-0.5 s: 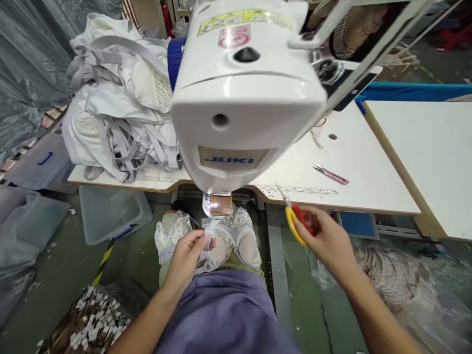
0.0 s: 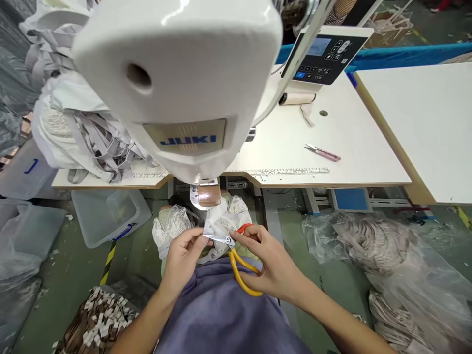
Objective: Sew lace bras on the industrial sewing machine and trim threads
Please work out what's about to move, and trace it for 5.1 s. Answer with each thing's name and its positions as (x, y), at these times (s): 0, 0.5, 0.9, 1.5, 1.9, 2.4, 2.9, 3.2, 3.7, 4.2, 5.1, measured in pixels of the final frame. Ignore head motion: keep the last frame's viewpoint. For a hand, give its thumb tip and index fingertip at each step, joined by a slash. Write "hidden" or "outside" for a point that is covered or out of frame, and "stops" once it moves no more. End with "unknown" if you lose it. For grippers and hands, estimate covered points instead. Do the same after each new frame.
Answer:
red and yellow handled scissors: (236, 250) (235, 246) (237, 247) (235, 244) (234, 247) (227, 250) (241, 235) (273, 189) (280, 156) stops
pink thread snips: (323, 152) (323, 152) (323, 152) (323, 152) (323, 152) (323, 152) (323, 152) (323, 152) (320, 140) (251, 219) (216, 232)
left hand: (206, 234)/(211, 232) (207, 234)/(210, 232) (206, 235)/(210, 233) (206, 236)/(211, 233) (205, 240)/(211, 236) (208, 239)/(212, 237) (201, 232)/(204, 232) (198, 227)/(199, 228) (162, 224)/(160, 219) (197, 219)/(193, 217) (201, 225)/(197, 222)
right hand: (243, 267)/(227, 233) (241, 265)/(226, 230) (238, 265)/(226, 229) (228, 256)/(220, 225) (228, 255)/(220, 228) (224, 259)/(216, 234) (236, 243)/(232, 223) (271, 191)/(275, 178) (322, 144)/(318, 137) (251, 222)/(250, 224) (211, 233)/(209, 238)

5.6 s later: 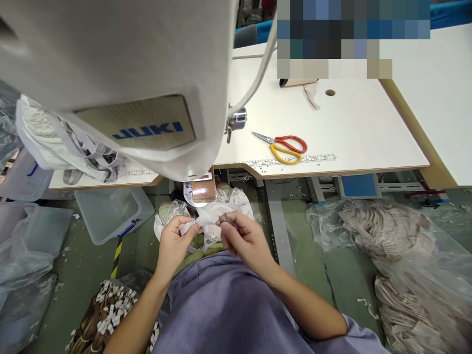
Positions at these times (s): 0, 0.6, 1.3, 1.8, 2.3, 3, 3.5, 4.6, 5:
pink thread snips: (226, 222) (321, 182) (333, 154) stops
white lace bra: (215, 220) (220, 224) (227, 211) (233, 214) (249, 244) (211, 207) (208, 206) (203, 206) (208, 205)
left hand: (200, 223)/(194, 221) (202, 231)/(199, 228) (226, 258)/(235, 262) (229, 230)/(233, 232) (254, 226)/(237, 250) (199, 202)/(203, 195) (195, 197)/(200, 191) (180, 199)/(187, 197) (182, 200)/(189, 198)
right hand: (221, 220)/(221, 229) (326, 162)/(328, 165) (250, 254)/(235, 233) (235, 251)/(226, 241) (268, 228)/(238, 225) (208, 167)/(211, 172) (208, 161)/(210, 174) (210, 174)/(205, 173) (214, 177)/(213, 173)

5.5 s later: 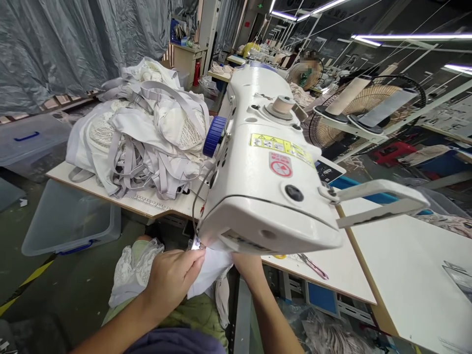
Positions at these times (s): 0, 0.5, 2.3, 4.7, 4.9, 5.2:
white lace bra: (212, 268) (210, 278) (191, 265) (166, 275) (162, 281) (152, 287)
left hand: (199, 256)/(204, 256) (197, 263)/(202, 259) (147, 232)/(146, 235) (75, 260)/(93, 255) (85, 260)/(103, 258) (132, 266)/(148, 270)
right hand: (226, 238)/(221, 234) (230, 249)/(217, 251) (259, 296)/(249, 288) unknown

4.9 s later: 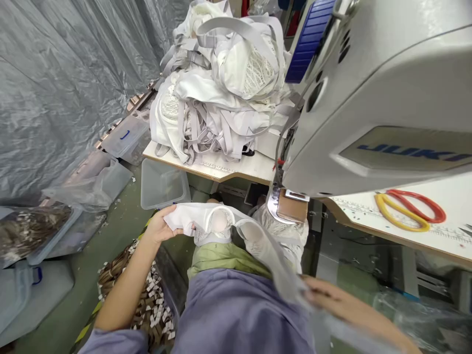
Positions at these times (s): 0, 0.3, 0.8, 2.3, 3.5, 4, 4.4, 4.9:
white lace bra: (236, 228) (230, 228) (245, 226) (253, 226) (255, 226) (246, 228) (204, 256) (289, 228)
left hand: (177, 207)/(188, 207) (210, 212)/(223, 217) (247, 236)/(238, 221) (246, 230)/(243, 234) (242, 233)/(238, 234) (230, 257)/(231, 264) unknown
right hand: (291, 283)/(291, 287) (245, 258)/(244, 229) (253, 225)/(252, 233) (251, 231)/(247, 226) (278, 228)/(281, 237) (245, 239)/(252, 214) (268, 255)/(266, 256) (341, 261)/(327, 248)

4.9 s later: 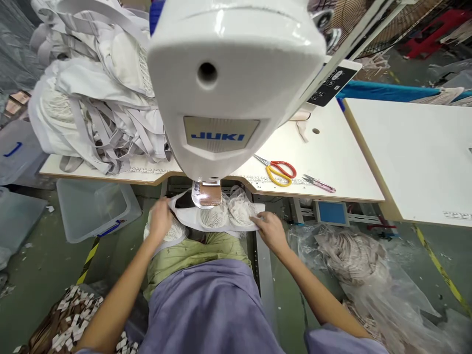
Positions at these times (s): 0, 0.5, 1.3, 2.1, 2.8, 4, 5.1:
white lace bra: (223, 213) (210, 219) (229, 211) stops
white lace bra: (170, 233) (158, 233) (115, 235) (196, 247) (182, 244) (210, 257) (209, 248)
left hand: (170, 211)/(173, 200) (184, 238)/(184, 222) (107, 245)/(119, 228) (153, 255)/(152, 245) (173, 260)/(175, 256) (205, 244)/(205, 250) (205, 242)/(205, 246)
right hand: (260, 225)/(251, 219) (225, 229)/(224, 217) (174, 241)/(154, 266) (263, 217)/(254, 226) (239, 237)/(240, 234) (208, 256)/(211, 249) (216, 232)/(213, 237)

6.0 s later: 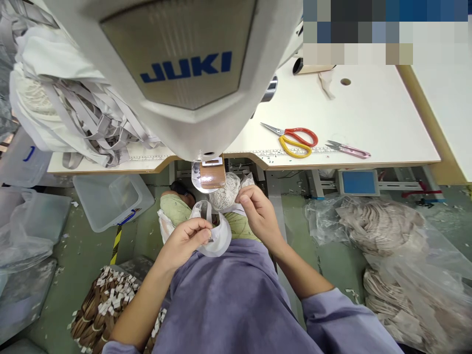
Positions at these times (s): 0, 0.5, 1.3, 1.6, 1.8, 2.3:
white lace bra: (212, 234) (215, 242) stops
right hand: (241, 195)/(239, 206) (218, 237)/(215, 232) (219, 242)/(219, 243) (218, 243)/(222, 236) (218, 243)/(222, 234) (218, 241)/(223, 232)

